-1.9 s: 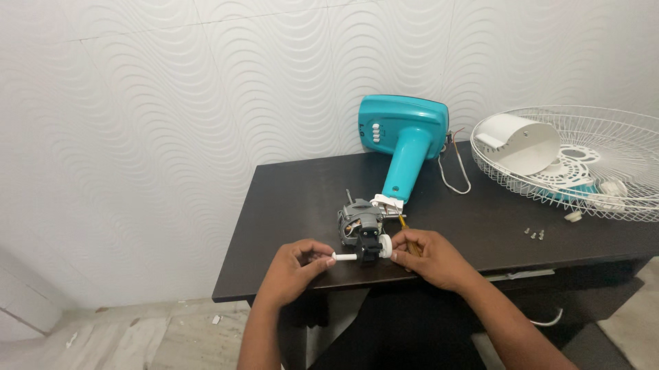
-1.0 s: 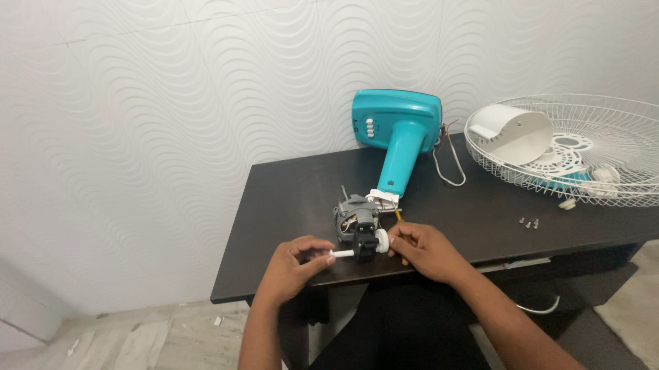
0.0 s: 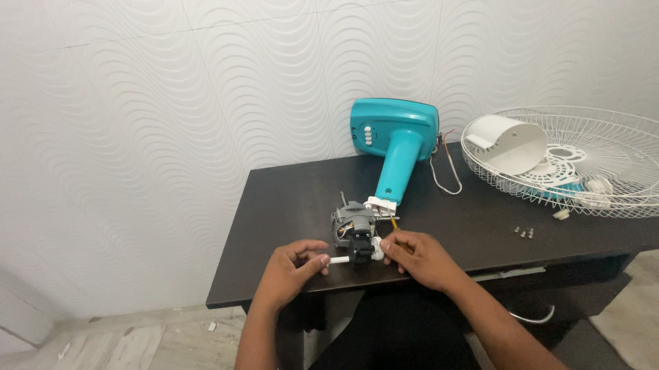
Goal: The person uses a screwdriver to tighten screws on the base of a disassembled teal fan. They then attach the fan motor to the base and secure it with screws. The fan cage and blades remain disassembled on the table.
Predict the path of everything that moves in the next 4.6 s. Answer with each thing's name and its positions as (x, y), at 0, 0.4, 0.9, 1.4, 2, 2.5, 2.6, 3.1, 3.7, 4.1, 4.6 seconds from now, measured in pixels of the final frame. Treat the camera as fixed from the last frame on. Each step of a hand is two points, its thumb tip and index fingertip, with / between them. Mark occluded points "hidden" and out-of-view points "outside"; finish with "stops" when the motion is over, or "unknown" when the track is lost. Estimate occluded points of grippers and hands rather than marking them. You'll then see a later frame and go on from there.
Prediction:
left hand: (327, 257)/(328, 247) (330, 263)/(329, 258) (321, 255)/(324, 251) (322, 252)/(324, 248) (329, 261)/(325, 253) (331, 264)/(326, 260) (329, 262)/(325, 261) (317, 256)/(318, 247) (321, 259)/(321, 248) (325, 260)/(325, 251) (330, 267)/(329, 258)
right hand: (383, 244)/(383, 255) (375, 264)/(378, 252) (376, 261)/(378, 252) (378, 267)/(379, 253) (378, 266)/(378, 254) (374, 256)/(381, 255) (375, 255)/(384, 258) (387, 243)/(384, 247) (383, 257)/(382, 253) stops

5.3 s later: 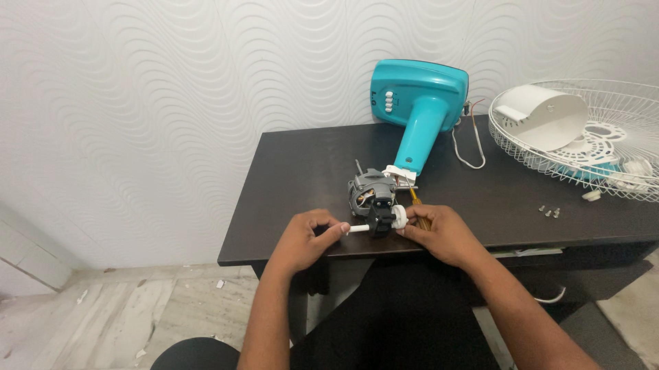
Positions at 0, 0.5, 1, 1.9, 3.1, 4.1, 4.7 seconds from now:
left hand: (346, 227)/(337, 238) (344, 238)/(342, 231) (344, 240)/(347, 227) (344, 238)/(346, 227) (347, 238)/(345, 232) (345, 239)/(346, 221) (345, 237)/(346, 227)

